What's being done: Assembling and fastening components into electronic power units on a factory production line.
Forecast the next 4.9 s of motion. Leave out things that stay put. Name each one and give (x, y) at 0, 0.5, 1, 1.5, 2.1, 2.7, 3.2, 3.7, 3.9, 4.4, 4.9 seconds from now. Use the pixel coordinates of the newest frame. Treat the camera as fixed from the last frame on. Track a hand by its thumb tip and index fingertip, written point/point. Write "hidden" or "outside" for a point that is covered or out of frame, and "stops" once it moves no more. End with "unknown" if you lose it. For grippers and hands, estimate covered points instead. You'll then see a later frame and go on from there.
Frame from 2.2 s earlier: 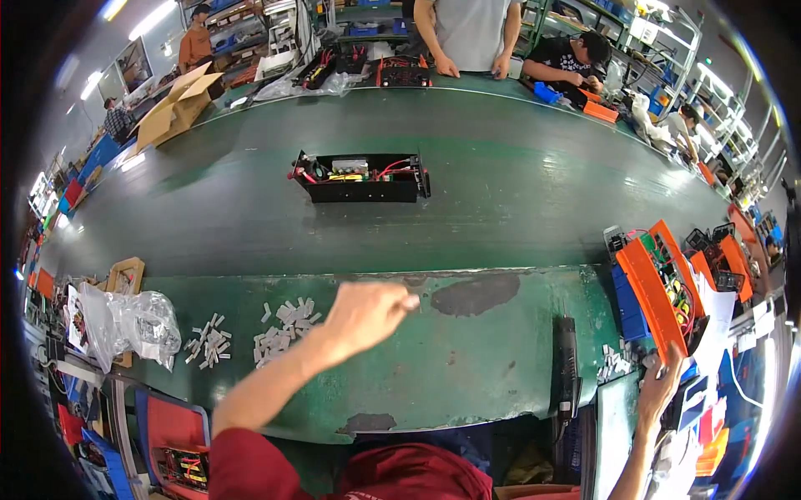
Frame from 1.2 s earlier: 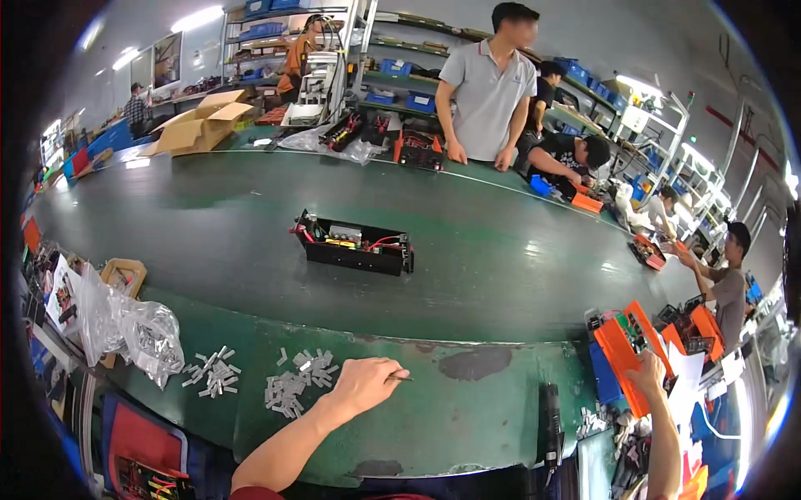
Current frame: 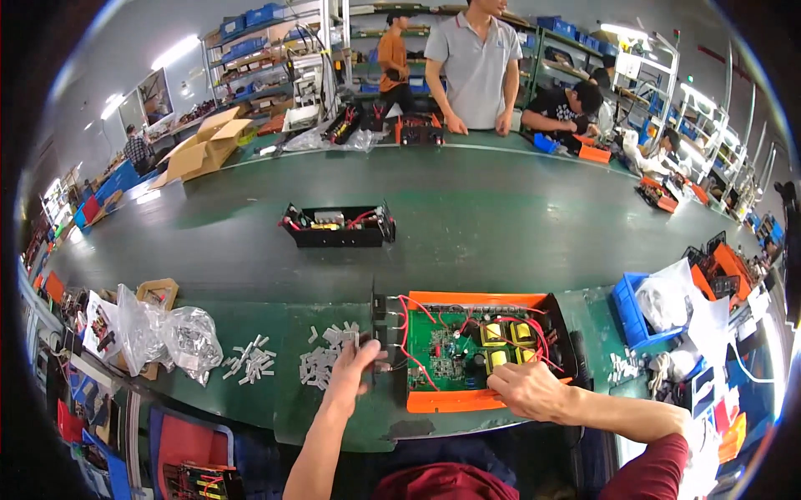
black electric screwdriver: (581, 360) (581, 360) hidden hidden hidden hidden (594, 383) (594, 346) stops
metal tweezers: hidden hidden hidden (410, 433) (409, 431) (423, 429) (324, 381) (319, 361) (313, 352) (461, 398) (468, 380)
left hand: (366, 342)/(374, 340) (360, 364)/(356, 359) (392, 434)/(389, 425) (425, 421)/(414, 410) (429, 419)/(414, 406) (428, 420)/(416, 408) (330, 368)/(331, 367) (313, 359)/(310, 357) (310, 355)/(304, 341) (458, 391)/(458, 397) (466, 382)/(463, 370)
right hand: (502, 400)/(499, 387) (544, 377)/(547, 368) (549, 342)/(544, 329) (556, 337)/(542, 323) (571, 329)/(571, 311) (580, 336)/(571, 326) (587, 386)/(600, 369) (588, 371)/(603, 350) (579, 370)/(595, 352) (481, 403)/(475, 390) (512, 409)/(512, 403)

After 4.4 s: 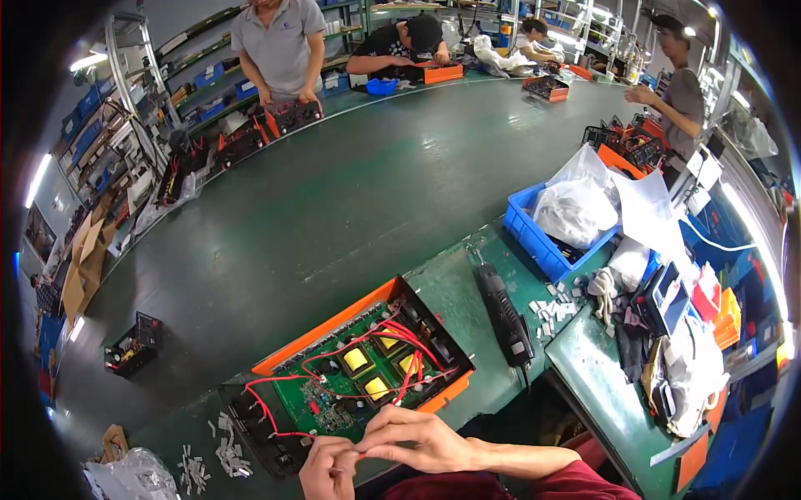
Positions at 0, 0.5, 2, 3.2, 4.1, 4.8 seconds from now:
black electric screwdriver: (504, 315) (504, 315) (502, 331) (473, 472) (479, 467) (460, 482)
metal tweezers: (348, 457) (346, 435) (343, 446) (395, 424) (357, 447) (353, 447)
small metal clamp strip: (359, 451) hidden hidden (408, 407) (380, 413) (378, 421)
left hand: (336, 456)/(348, 454) (345, 438)/(336, 425) (358, 434)/(354, 431) (397, 425)/(390, 414) (370, 441)/(357, 430) (369, 441)/(359, 434)
right hand: (372, 457)/(356, 446) (422, 436)/(418, 432) (513, 364)/(527, 325) (485, 492)/(482, 480) (490, 488)/(485, 477) (484, 495)/(472, 483)

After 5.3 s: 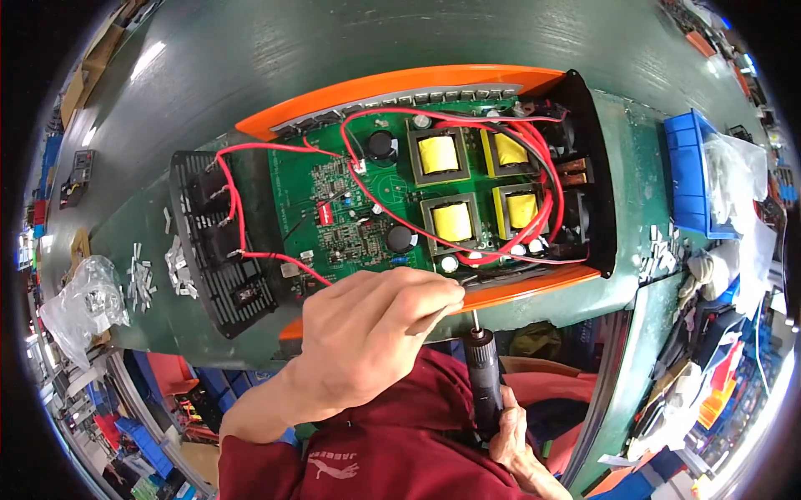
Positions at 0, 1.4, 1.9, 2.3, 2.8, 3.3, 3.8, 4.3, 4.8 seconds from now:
black electric screwdriver: (484, 381) (484, 378) (512, 373) (506, 374) (512, 375) (503, 375) stops
metal tweezers: (444, 304) (445, 297) (444, 303) (453, 296) (457, 297) (478, 295) (472, 298) stops
left hand: (442, 304)/(444, 292) (441, 295)/(443, 282) (452, 301)/(454, 283) (456, 289)/(458, 276) (460, 299)/(467, 279) (481, 295)/(492, 270) (468, 305)/(483, 276) (464, 300)/(475, 282) (472, 297)/(487, 274)
right hand: (505, 409)/(480, 384) (509, 403)/(475, 386) (524, 406)/(488, 389) (520, 406)/(485, 387) (525, 406)/(491, 387) (523, 409)/(488, 387) (522, 408)/(489, 391) (519, 405)/(488, 389) (528, 402)/(486, 392)

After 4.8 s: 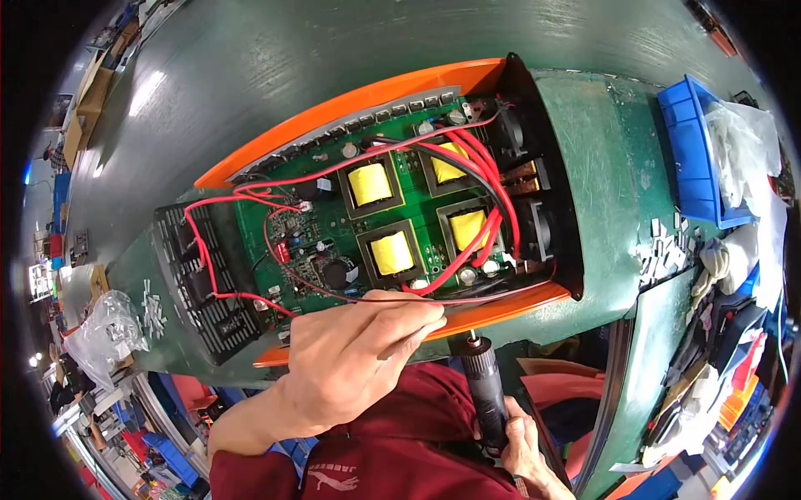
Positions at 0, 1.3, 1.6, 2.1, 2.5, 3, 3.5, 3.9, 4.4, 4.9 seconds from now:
orange power inverter with green circuit board: (373, 219) (373, 219) (373, 219) (373, 219) (373, 219) (373, 219) (368, 226) (369, 220) (358, 213) (358, 213)
black electric screwdriver: (486, 391) (486, 395) (483, 392) (488, 393) (620, 327) (621, 222) stops
metal tweezers: (419, 330) (451, 359) (454, 357) (449, 366) (298, 368) (383, 334) (376, 336) (388, 364) (356, 354) (152, 329)
left hand: (427, 325)/(430, 305) (423, 338)/(434, 302) (420, 339)/(438, 305) (438, 348)/(430, 319) (275, 369)/(362, 328) (390, 335)/(396, 315) (386, 331)/(387, 316) (404, 337)/(412, 316) (363, 356)/(342, 346) (147, 314)/(154, 309)
right hand: (515, 421)/(479, 406) (527, 409)/(468, 408) (518, 412)/(468, 408) (520, 407)/(471, 403) (601, 364)/(596, 331) (574, 311)/(600, 283) (556, 303)/(586, 282) (556, 304)/(584, 280) (562, 290)/(598, 265) (561, 317)/(591, 291)

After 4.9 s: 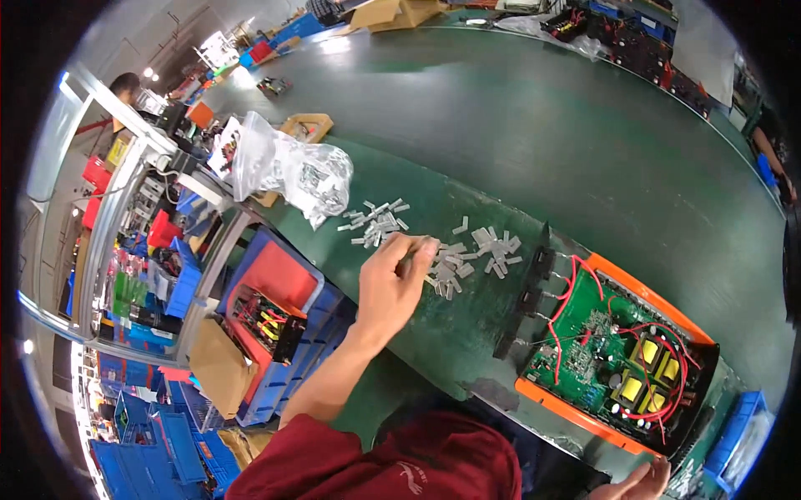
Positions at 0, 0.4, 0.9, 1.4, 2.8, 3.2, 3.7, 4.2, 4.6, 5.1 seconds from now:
black electric screwdriver: (691, 437) (691, 437) (691, 437) (691, 437) (691, 437) (691, 437) (691, 437) (674, 457) outside (542, 495)
metal tweezers: (408, 257) (432, 251) (455, 245) (531, 314) hidden (593, 413) (592, 415) (591, 431) stops
small metal clamp strip: hidden hidden hidden hidden hidden (600, 452) (610, 433) (615, 426) hidden hidden
left hand: (427, 249)/(426, 249) (465, 268)/(460, 259) (463, 276)/(467, 264) (514, 319)/(520, 302) (607, 433)/(613, 421) (591, 431)/(597, 416) (597, 429)/(602, 417) (591, 431)/(607, 423) (589, 430)/(611, 422) (595, 427)/(606, 420)
right hand: (649, 468)/(663, 465) (642, 461)/(655, 458) (638, 454)/(651, 449) (610, 450)/(626, 442) (602, 461)/(602, 456) (598, 462)/(602, 452) (620, 477)/(631, 469) (642, 483)/(669, 480) outside outside

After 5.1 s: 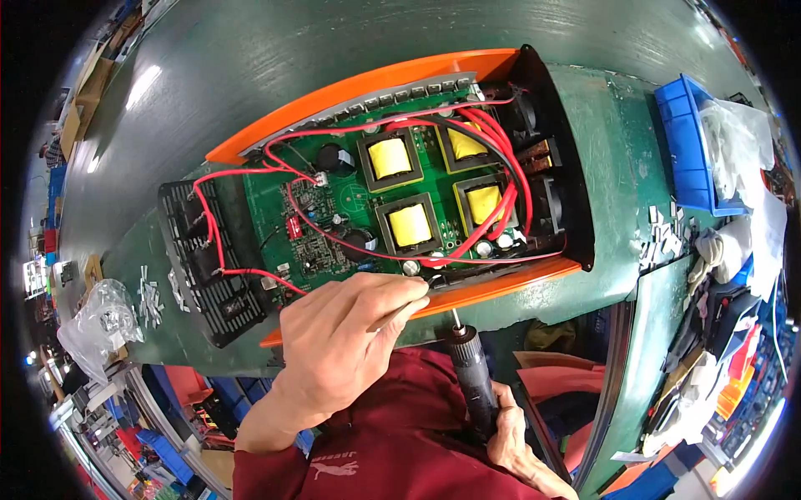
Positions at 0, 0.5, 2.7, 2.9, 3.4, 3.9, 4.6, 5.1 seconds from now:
black electric screwdriver: (474, 379) (476, 383) (604, 217) (629, 214) (646, 282) stops
metal tweezers: (398, 315) (405, 312) (176, 288) (210, 278) (253, 315) (401, 308) (414, 306) (383, 303)
small metal clamp strip: hidden hidden hidden hidden hidden (431, 302) (445, 289) (430, 284)
left hand: (409, 302)/(406, 289) (414, 303)/(412, 288) (192, 265)/(180, 258) (194, 274)/(189, 270) (254, 317)/(236, 289) (411, 329)/(411, 283) (427, 328)/(423, 292) (392, 318)/(381, 292)
right hand: (502, 408)/(476, 384) (519, 397)/(457, 401) (635, 290)/(645, 261) (596, 272)/(602, 241) (438, 321)/(437, 298) (434, 319)/(432, 303) (454, 295)/(456, 283) (476, 289)/(470, 268)

